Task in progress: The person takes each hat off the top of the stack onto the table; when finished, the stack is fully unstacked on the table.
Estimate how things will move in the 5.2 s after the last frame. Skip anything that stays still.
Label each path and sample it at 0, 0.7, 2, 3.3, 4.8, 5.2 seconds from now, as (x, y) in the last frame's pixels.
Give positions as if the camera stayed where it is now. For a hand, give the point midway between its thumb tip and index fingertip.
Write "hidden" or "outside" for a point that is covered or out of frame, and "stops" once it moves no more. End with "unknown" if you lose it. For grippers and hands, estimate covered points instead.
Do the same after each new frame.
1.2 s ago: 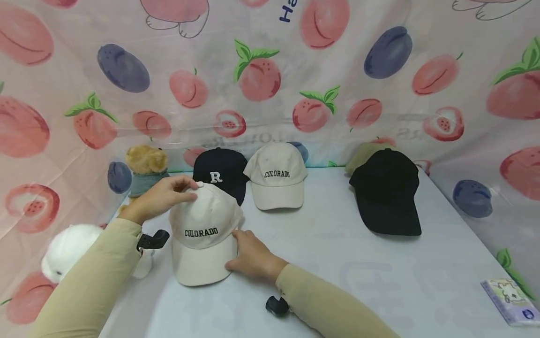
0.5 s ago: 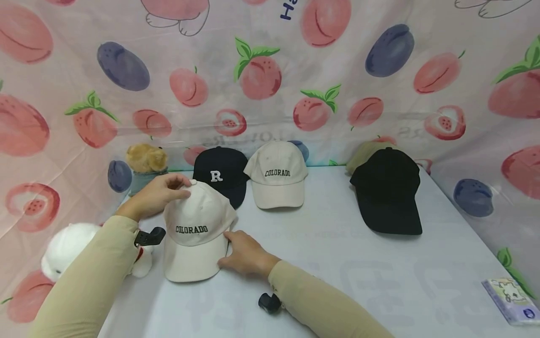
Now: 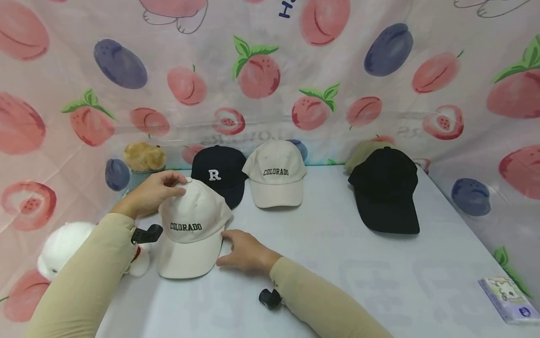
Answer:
left hand: (189, 187) (187, 187) (233, 180) (340, 196) (358, 179) (366, 175)
right hand: (221, 247) (218, 247) (267, 239) (389, 218) (404, 215) (402, 221)

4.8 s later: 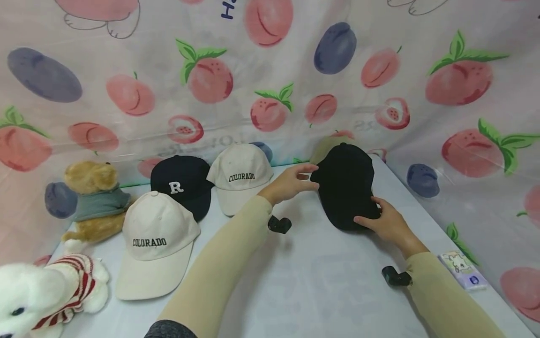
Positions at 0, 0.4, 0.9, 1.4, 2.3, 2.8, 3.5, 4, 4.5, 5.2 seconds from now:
plain black cap: (347, 186) (346, 190) (345, 195) (343, 198) (333, 203) (324, 205) (291, 212) (266, 221) (251, 229) (232, 237)
left hand: (319, 177) (327, 172) (333, 175) (330, 175) (316, 177) (306, 175) (272, 181) (249, 187) (231, 195) (211, 203)
right hand: (366, 206) (365, 212) (363, 214) (364, 213) (357, 214) (349, 215) (319, 224) (296, 233) (281, 240) (264, 247)

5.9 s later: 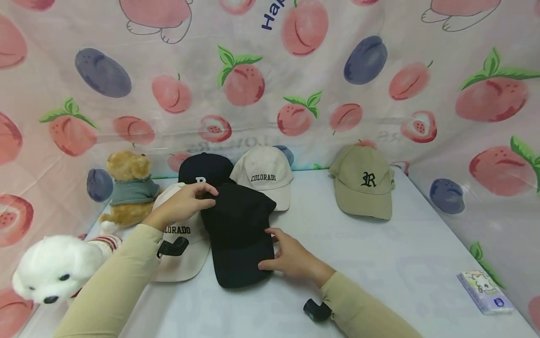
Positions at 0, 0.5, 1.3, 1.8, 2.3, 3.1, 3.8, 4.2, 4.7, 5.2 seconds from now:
plain black cap: (239, 233) (229, 232) (237, 231) (247, 232) (245, 234) (237, 233) (232, 232) (233, 231) (229, 222) (229, 222)
left hand: (218, 198) (209, 196) (221, 192) (234, 193) (232, 197) (226, 194) (224, 191) (226, 186) (251, 193) (287, 197)
right hand: (264, 246) (254, 244) (261, 247) (271, 250) (267, 255) (259, 249) (255, 248) (259, 246) (287, 239) (328, 230)

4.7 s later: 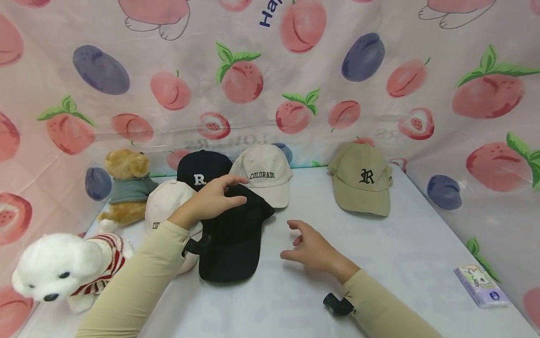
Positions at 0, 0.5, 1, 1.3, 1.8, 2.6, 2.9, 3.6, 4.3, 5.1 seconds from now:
khaki cap with gothic R: (362, 178) (362, 178) (362, 178) (362, 178) (362, 178) (363, 177) (363, 177) (364, 179) (360, 194) (353, 206)
left hand: (249, 190) (286, 194) (311, 191) (325, 190) (337, 194) (331, 196) (332, 196) (333, 196) (331, 187) (332, 179)
right hand: (285, 236) (326, 227) (365, 211) (378, 209) (382, 206) (380, 199) (379, 201) (377, 203) (377, 219) (373, 232)

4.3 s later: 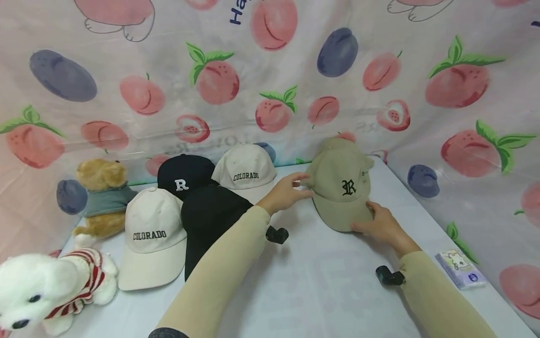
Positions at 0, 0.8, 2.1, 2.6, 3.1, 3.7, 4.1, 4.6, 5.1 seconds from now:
khaki cap with gothic R: (342, 190) (335, 202) (328, 207) (322, 209) (315, 209) (299, 216) (291, 220) (287, 225) (282, 228)
left hand: (314, 184) (314, 176) (316, 173) (312, 173) (304, 170) (293, 173) (286, 178) (285, 183) (282, 184)
right hand: (361, 213) (357, 225) (359, 218) (353, 221) (344, 223) (330, 232) (322, 237) (316, 241) (312, 243)

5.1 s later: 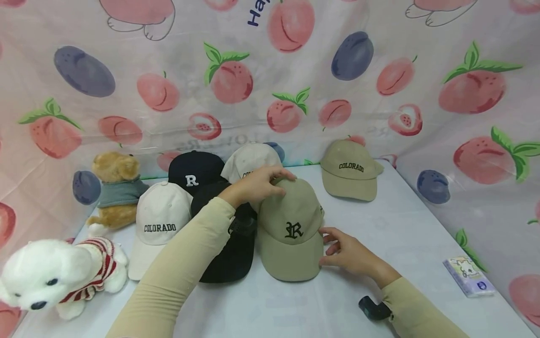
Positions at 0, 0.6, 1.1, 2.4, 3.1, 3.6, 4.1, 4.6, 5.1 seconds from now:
khaki COLORADO cap: (350, 169) (350, 169) (350, 169) (350, 169) (349, 169) (349, 170) (348, 169) (345, 174) (338, 175)
right hand: (319, 245) (316, 247) (320, 243) (351, 209) (363, 186) (362, 183) (356, 183) (359, 187) (351, 188)

